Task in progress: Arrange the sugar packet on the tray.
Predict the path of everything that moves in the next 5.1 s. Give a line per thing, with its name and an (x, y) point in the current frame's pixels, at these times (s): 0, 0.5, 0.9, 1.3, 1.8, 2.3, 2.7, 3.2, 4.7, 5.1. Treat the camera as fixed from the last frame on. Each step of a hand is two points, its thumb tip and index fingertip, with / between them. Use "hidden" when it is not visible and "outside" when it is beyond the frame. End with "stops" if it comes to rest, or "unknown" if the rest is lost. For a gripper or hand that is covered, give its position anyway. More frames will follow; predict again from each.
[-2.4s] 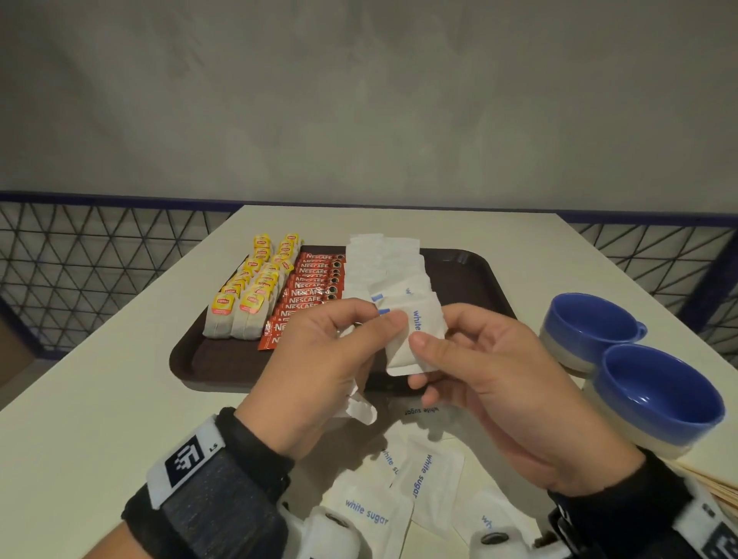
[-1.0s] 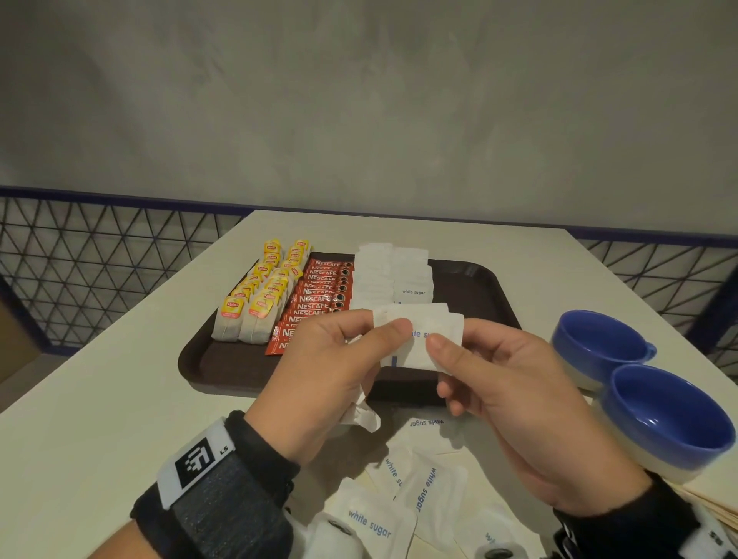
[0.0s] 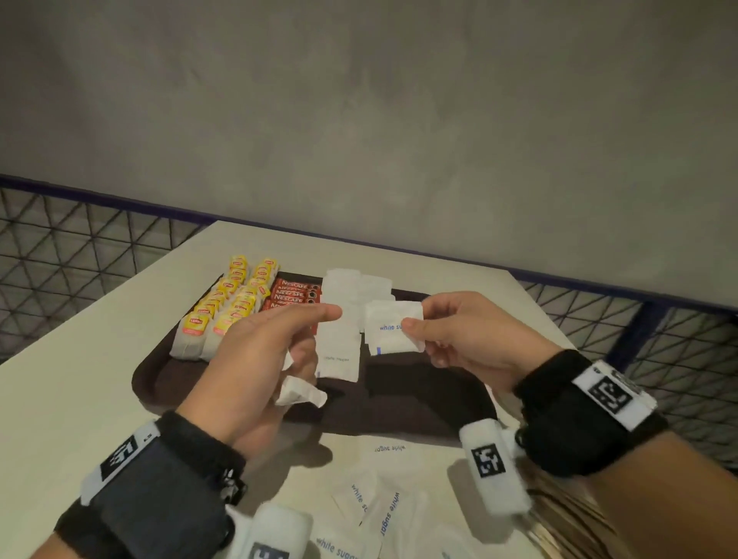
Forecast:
crumpled white sugar packets: (297, 390) (288, 371) (287, 371) (288, 367) (308, 338) (373, 373) (373, 380) (376, 380) (376, 388) (423, 355)
left hand: (332, 315)/(345, 314) (300, 294)/(313, 298) (295, 294)/(308, 298) (295, 296)/(300, 305) (298, 340)/(312, 294) (384, 349)/(364, 322) (375, 374)/(362, 320) (382, 379)/(365, 326) (390, 408)/(396, 308) (364, 339)/(355, 337)
right hand: (404, 328)/(412, 338) (406, 336)/(408, 329) (393, 336)/(391, 327) (395, 341)/(393, 317) (358, 313)/(362, 295) (383, 373)/(377, 372) (390, 393)/(371, 395) (399, 385)/(380, 379) (388, 399)/(376, 406) (440, 365)/(442, 376)

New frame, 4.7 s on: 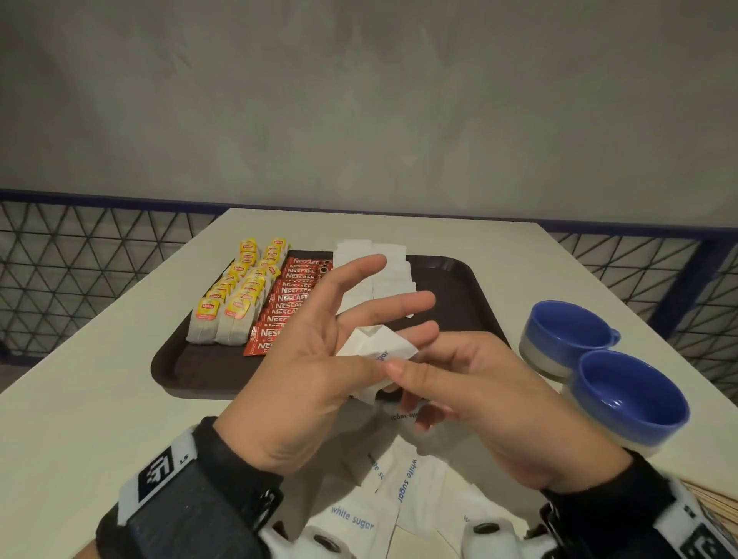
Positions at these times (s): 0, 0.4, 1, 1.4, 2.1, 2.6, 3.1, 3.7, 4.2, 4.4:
crumpled white sugar packets: (376, 355) (426, 317) (414, 328) (409, 332) (390, 330) (410, 343) (410, 353) (411, 359) (412, 357) (412, 347)
left hand: (392, 374)/(390, 268) (360, 305)/(349, 304) (418, 346)/(420, 372) (380, 357)/(408, 351) (382, 320)/(394, 329) (398, 330)/(413, 344) (402, 346)/(411, 333) (398, 328)/(388, 351) (399, 340)/(381, 348) (382, 317)/(377, 332)
right hand: (389, 365)/(380, 374) (446, 326)/(448, 337) (403, 377)/(410, 381) (425, 344)/(420, 362) (419, 345)/(400, 349) (420, 352)/(425, 302) (436, 322)/(426, 326) (429, 338)/(430, 342) (430, 343)/(425, 340) (425, 353)/(421, 342)

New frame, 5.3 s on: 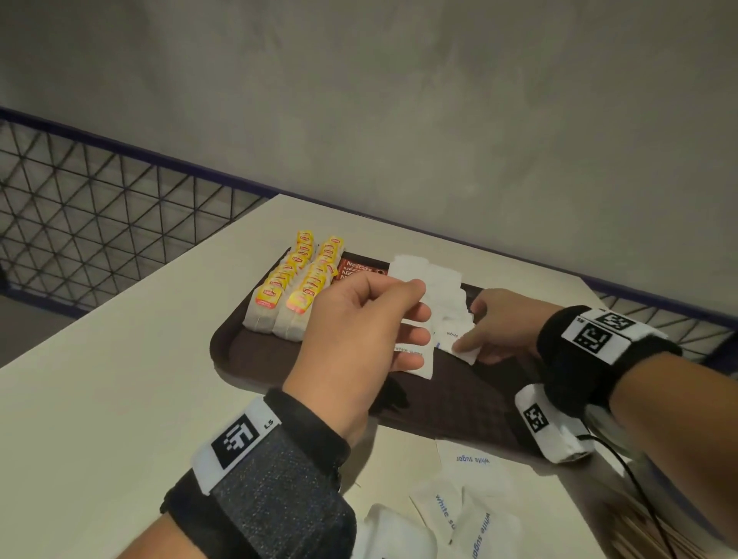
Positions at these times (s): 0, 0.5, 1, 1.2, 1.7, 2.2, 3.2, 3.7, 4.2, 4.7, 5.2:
crumpled white sugar packets: (458, 338) (454, 336) (479, 360) (479, 360) (479, 360) (479, 360) hidden hidden hidden hidden hidden
white sugar packet: outside outside outside outside outside outside (457, 365) (455, 365) (461, 368) (454, 374) (482, 383)
white sugar packet: outside outside outside outside outside outside outside outside outside (563, 371) (495, 396)
white sugar packet: hidden outside outside outside outside outside outside outside outside (540, 374) (477, 396)
left hand: (421, 283)/(422, 294) (421, 286)/(416, 305) (427, 287)/(422, 298) (433, 292)/(427, 305) (443, 297)/(435, 314) (483, 334)/(474, 355) (476, 354)/(478, 328) (472, 358)/(471, 328) (474, 355)/(471, 330) (452, 336)/(460, 328) (518, 362)/(497, 345)
right hand: (457, 351)/(467, 330) (465, 337)/(477, 291) outside/(439, 490) outside/(439, 529) outside/(450, 513) outside/(466, 521) outside outside outside (529, 382)/(518, 336) (510, 403)/(470, 345)

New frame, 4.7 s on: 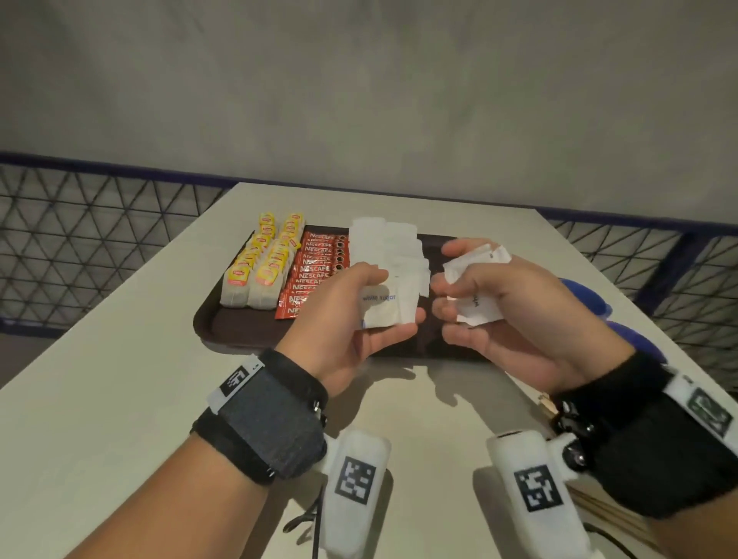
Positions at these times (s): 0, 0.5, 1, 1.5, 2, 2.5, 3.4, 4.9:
white sugar packet: (386, 301) (406, 298) (391, 291) (384, 287) (384, 288) (388, 288) (379, 287) (324, 271)
white sugar packet: (475, 282) (437, 318) (431, 313) (423, 307) (424, 306) (426, 310) (421, 307) (415, 288)
white sugar packet: (477, 294) (442, 321) (449, 296) (465, 297) (453, 294) (437, 302) (426, 303) (415, 289)
left hand: (385, 273)/(396, 266) (429, 280)/(424, 273) (413, 313)/(397, 265) (412, 306)/(388, 260) (413, 306)/(393, 261) (418, 298)/(395, 260) (410, 290)/(393, 259) (344, 283)/(333, 246)
right hand: (444, 295)/(432, 261) (444, 318)/(411, 280) (449, 297)/(449, 296) (469, 298)/(458, 282) (458, 307)/(447, 296) (437, 318)/(439, 332) (438, 303)/(423, 311) (409, 290)/(419, 276)

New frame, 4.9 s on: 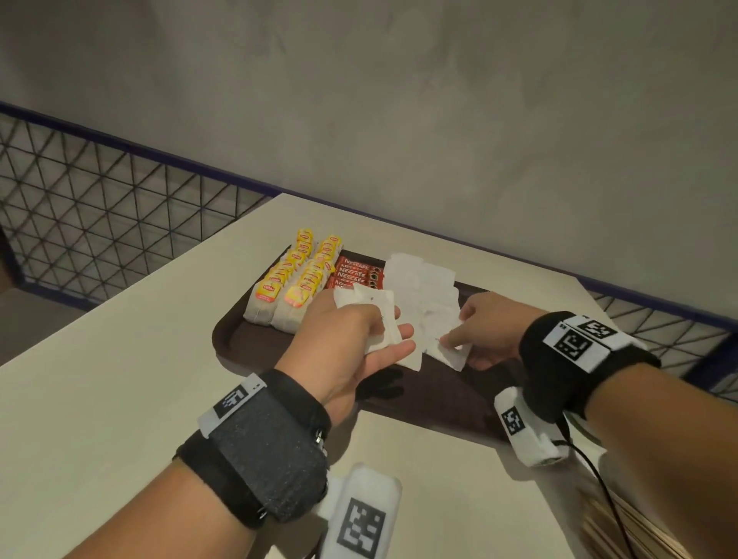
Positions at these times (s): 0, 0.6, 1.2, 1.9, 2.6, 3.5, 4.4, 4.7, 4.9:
white sugar packet: (369, 315) (375, 314) (393, 322) (405, 337) (408, 355) (394, 340) (420, 344) (417, 339) (416, 339)
pair of white sugar packets: hidden hidden (447, 337) (489, 353) (487, 365) (520, 351) (485, 371) (481, 362) (479, 358)
left hand: (382, 327)/(376, 284) (382, 315)/(382, 279) (443, 336)/(428, 297) (430, 341)/(432, 312) (431, 334)/(429, 322) (427, 341)/(413, 310) (456, 368)/(437, 319) (456, 366)/(433, 312) (452, 366)/(431, 311)
right hand: (442, 344)/(455, 330) (444, 352)/(456, 314) (457, 321)/(437, 329) (493, 353)/(480, 346) (482, 368)/(477, 345) (519, 349)/(515, 330) (479, 358)/(470, 360) (479, 361)/(470, 351) (486, 360)/(474, 350)

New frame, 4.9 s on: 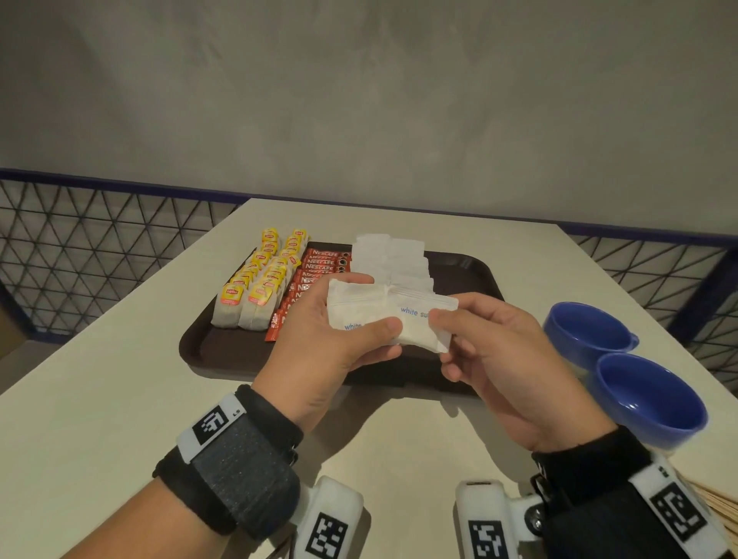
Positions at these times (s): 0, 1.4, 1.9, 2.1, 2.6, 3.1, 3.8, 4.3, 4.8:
white sugar packet: (361, 311) (324, 289) (334, 291) (350, 295) (378, 324) (387, 334) (402, 290) (404, 310) (388, 298)
pair of white sugar packets: (422, 318) (415, 317) (415, 324) (408, 324) hidden hidden hidden hidden hidden
white sugar packet: hidden hidden hidden hidden (431, 319) (408, 358) (433, 313) (451, 310) (417, 302)
left hand: (396, 331)/(375, 282) (313, 285)/(316, 257) (330, 288)/(340, 259) (361, 293)/(354, 260) (372, 300)/(393, 294) (389, 312)/(406, 313) (373, 298)/(388, 293) (378, 307)/(393, 308) (352, 307)/(360, 286)
right hand: (433, 319)/(422, 312) (418, 335)/(427, 294) (407, 326)/(421, 293) (400, 267)/(412, 272) (434, 320)/(428, 315) (411, 349)/(396, 347) (447, 302)/(426, 301) (449, 310)/(424, 291) (420, 303)/(416, 303)

